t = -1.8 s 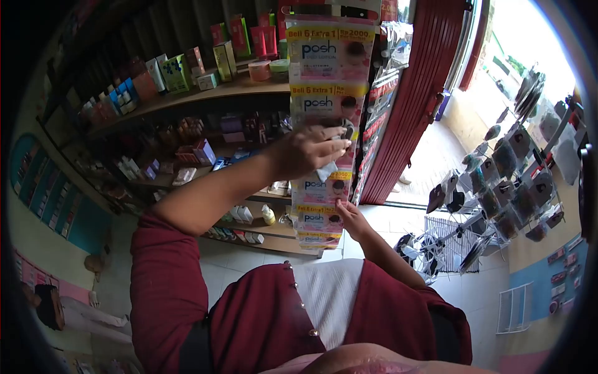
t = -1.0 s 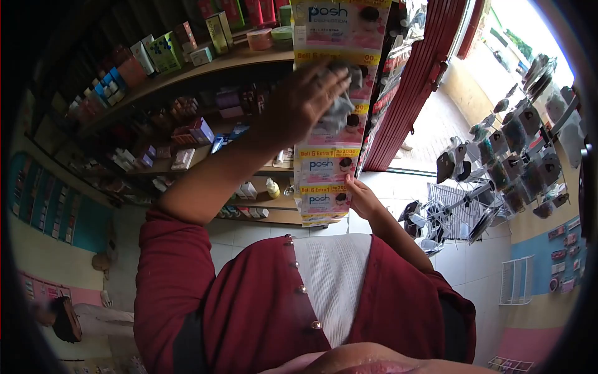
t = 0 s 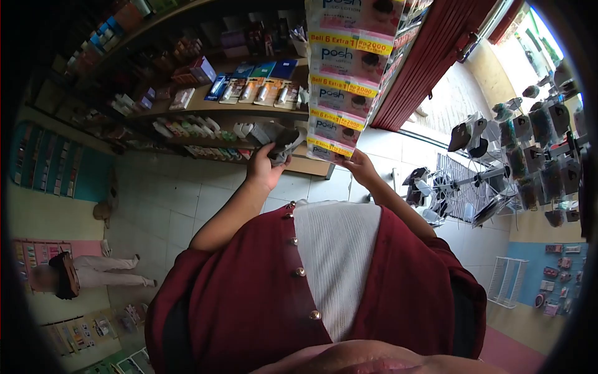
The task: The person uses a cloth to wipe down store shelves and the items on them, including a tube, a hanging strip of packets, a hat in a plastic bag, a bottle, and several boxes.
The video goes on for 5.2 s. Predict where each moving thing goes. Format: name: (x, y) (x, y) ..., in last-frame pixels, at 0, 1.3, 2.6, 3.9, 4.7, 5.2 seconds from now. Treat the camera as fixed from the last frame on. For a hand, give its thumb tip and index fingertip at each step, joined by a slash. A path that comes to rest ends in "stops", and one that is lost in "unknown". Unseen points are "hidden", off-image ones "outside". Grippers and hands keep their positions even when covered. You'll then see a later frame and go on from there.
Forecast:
grey cloth: (283, 142) (250, 155) (307, 157) (305, 127) (292, 96) (326, 95)
pink and yellow strip of packets: (344, 70) (336, 133) (347, 111) (352, 59) (365, 61) (361, 52)
left hand: (270, 142)/(277, 139) (238, 144)/(251, 146) (315, 134)/(316, 136) (309, 104)/(316, 103) (297, 70)/(303, 64) (332, 93)/(340, 87)
right hand: (338, 159)/(337, 151) (373, 158)/(335, 157) (371, 152)/(343, 157) (349, 129)/(368, 119) (343, 114)/(368, 87) (340, 121)/(354, 78)

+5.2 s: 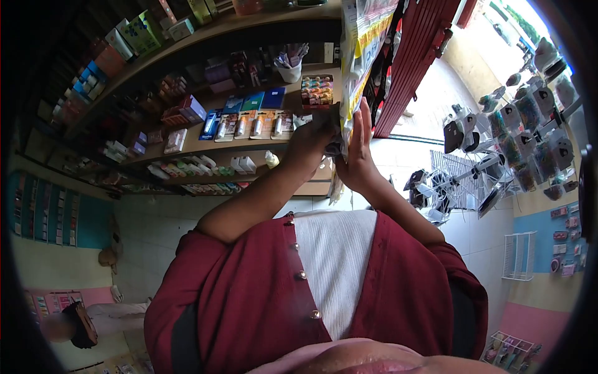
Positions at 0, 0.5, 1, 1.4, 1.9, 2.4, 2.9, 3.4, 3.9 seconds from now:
grey cloth: (327, 126) (327, 104) (342, 60) (302, 127) outside (368, 39) hidden outside hidden
pink and yellow strip of packets: (357, 79) (359, 66) (356, 72) (343, 71) (344, 60) (338, 86) (332, 52) (331, 60) (436, 57)
black strip of packets: (385, 65) (385, 65) (385, 65) (385, 65) (385, 65) (385, 65) (385, 65) (385, 65) (470, 52)
left hand: (333, 124)/(339, 116) (334, 110)/(335, 95) (322, 102)/(345, 74) (299, 146)/(300, 112) outside (362, 68)/(381, 58) unknown
right hand: (344, 149)/(357, 110) (337, 149)/(350, 111) (339, 143)/(344, 108) (321, 142)/(340, 101) (354, 107)/(381, 80) (350, 127)/(374, 103) (347, 135)/(362, 113) (350, 145)/(362, 121) (421, 57)/(415, 51)

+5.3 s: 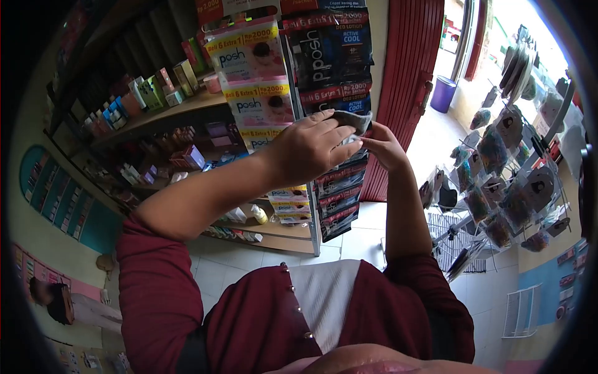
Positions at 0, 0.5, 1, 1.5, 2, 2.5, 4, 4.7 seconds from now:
grey cloth: (351, 123) (355, 154) (321, 215) (335, 223) (328, 211) (277, 220) (302, 227) (327, 237)
black strip of packets: (338, 154) (334, 134) (339, 158) (334, 184) (333, 186) (333, 205) (327, 204) (326, 204)
left hand: (340, 145)/(358, 137) (343, 182)/(356, 172) (311, 223)/(324, 214) (323, 245)/(341, 242) (316, 236)/(337, 224) (276, 218)/(278, 203) (295, 254)/(307, 239) (313, 253)/(331, 241)
right hand: (357, 140)/(352, 126) (353, 185)/(347, 157) (345, 225)/(344, 215) (343, 234)/(340, 222) (339, 239)/(334, 222) (344, 227)/(331, 226) (341, 230)/(313, 226) (345, 229)/(321, 225)

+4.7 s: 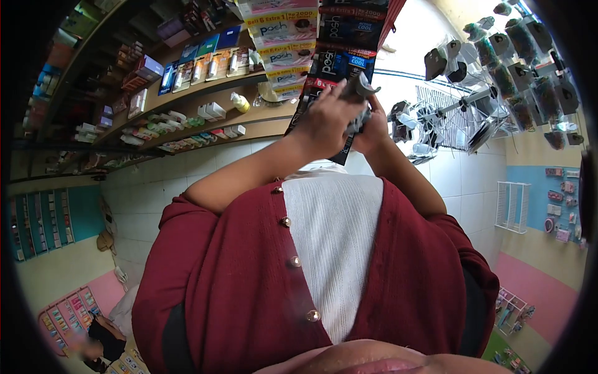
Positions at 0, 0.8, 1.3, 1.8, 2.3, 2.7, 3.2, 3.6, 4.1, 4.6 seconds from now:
grey cloth: (357, 98) (273, 125) (317, 117) (339, 117) (294, 123) (314, 36) (348, 113) outside (345, 88) (312, 98)
black strip of packets: (344, 61) (343, 68) (345, 59) (350, 51) (342, 56) (348, 61) (347, 45) (350, 45) (346, 8) outside
left hand: (341, 120)/(364, 101) (268, 118)/(277, 108) (303, 97)/(324, 93) (336, 128)/(347, 117) (274, 99)/(298, 103) (311, 50)/(313, 31) (333, 117)/(358, 108) (344, 6)/outside (323, 109)/(347, 97) (308, 132)/(332, 113)
right hand: (370, 90)/(342, 85) (369, 83)/(337, 79) (353, 92)/(348, 93) (361, 85)/(356, 87) (354, 89)/(358, 83) (361, 98)/(354, 93) (360, 110)/(356, 88) (361, 96)/(351, 90) (370, 105)/(354, 99) (355, 92)/(331, 98)

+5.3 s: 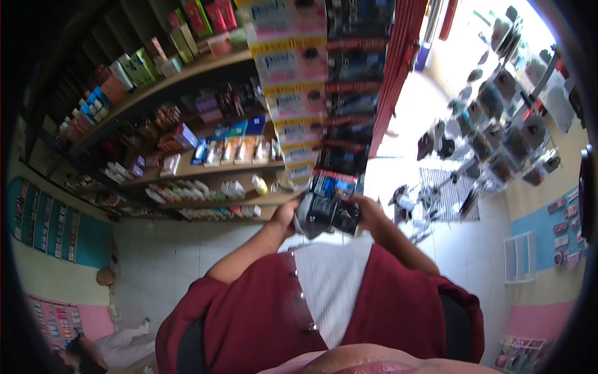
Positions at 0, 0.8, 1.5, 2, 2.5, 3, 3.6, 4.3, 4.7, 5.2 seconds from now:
grey cloth: (306, 219) (334, 239) (339, 235) (308, 181) (324, 190) (326, 186) (322, 204) (295, 194) (284, 266) (251, 300)
black strip of packets: (351, 117) (350, 144) (351, 142) (357, 136) (356, 135) (356, 135) (353, 144) (355, 147) (360, 146) (370, 136)
left hand: (303, 199)/(315, 194) (332, 209)/(342, 208) (336, 228)/(342, 221) (309, 193)/(311, 184) (322, 213)/(332, 199) (313, 186)/(318, 178) (298, 217)/(316, 205) (291, 206)/(300, 192) (275, 262)/(279, 256) (239, 298)/(244, 295)
right hand: (349, 196)/(343, 197) (341, 197)/(342, 195) (348, 191)/(336, 191) (358, 190)/(346, 189) (355, 190)/(341, 189) (355, 192)/(342, 193) (355, 188)/(341, 188) (354, 192)/(342, 192) (350, 196)/(352, 195) (355, 227)/(363, 219)

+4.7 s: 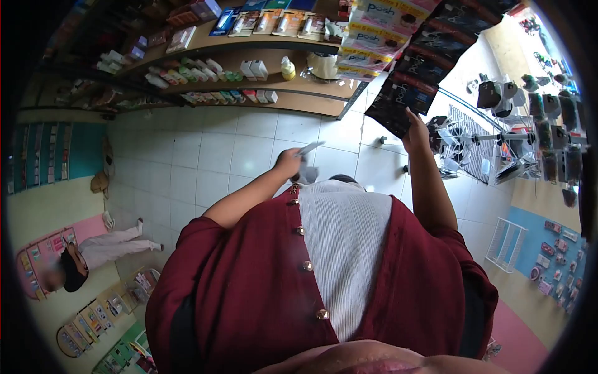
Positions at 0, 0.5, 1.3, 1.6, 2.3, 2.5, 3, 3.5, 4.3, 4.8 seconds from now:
grey cloth: (307, 165) (259, 199) (250, 188) (262, 173) (258, 154) (262, 132) (293, 106) (298, 94) (308, 56) (291, 93)
black strip of packets: (425, 61) (437, 56) (437, 56) (437, 56) (437, 56) (437, 56) (437, 56) hidden hidden hidden
left hand: (298, 158)/(303, 153) (247, 197)/(251, 192) (251, 194)/(249, 191) (262, 179)/(258, 174) (255, 145)/(259, 145) (261, 129)/(264, 127) (294, 98)/(300, 97) (300, 88)/(307, 88) (323, 61)/(327, 57) (296, 82)/(285, 80)
right hand: (407, 108)/(406, 107) (393, 141)/(401, 135) (331, 202)/(340, 205) (343, 206)/(348, 208) (349, 147)/(350, 152) (334, 117)/(336, 118) (325, 65)/(334, 59) (327, 59)/(329, 53) (328, 77)/(340, 67) (331, 64)/(353, 61)

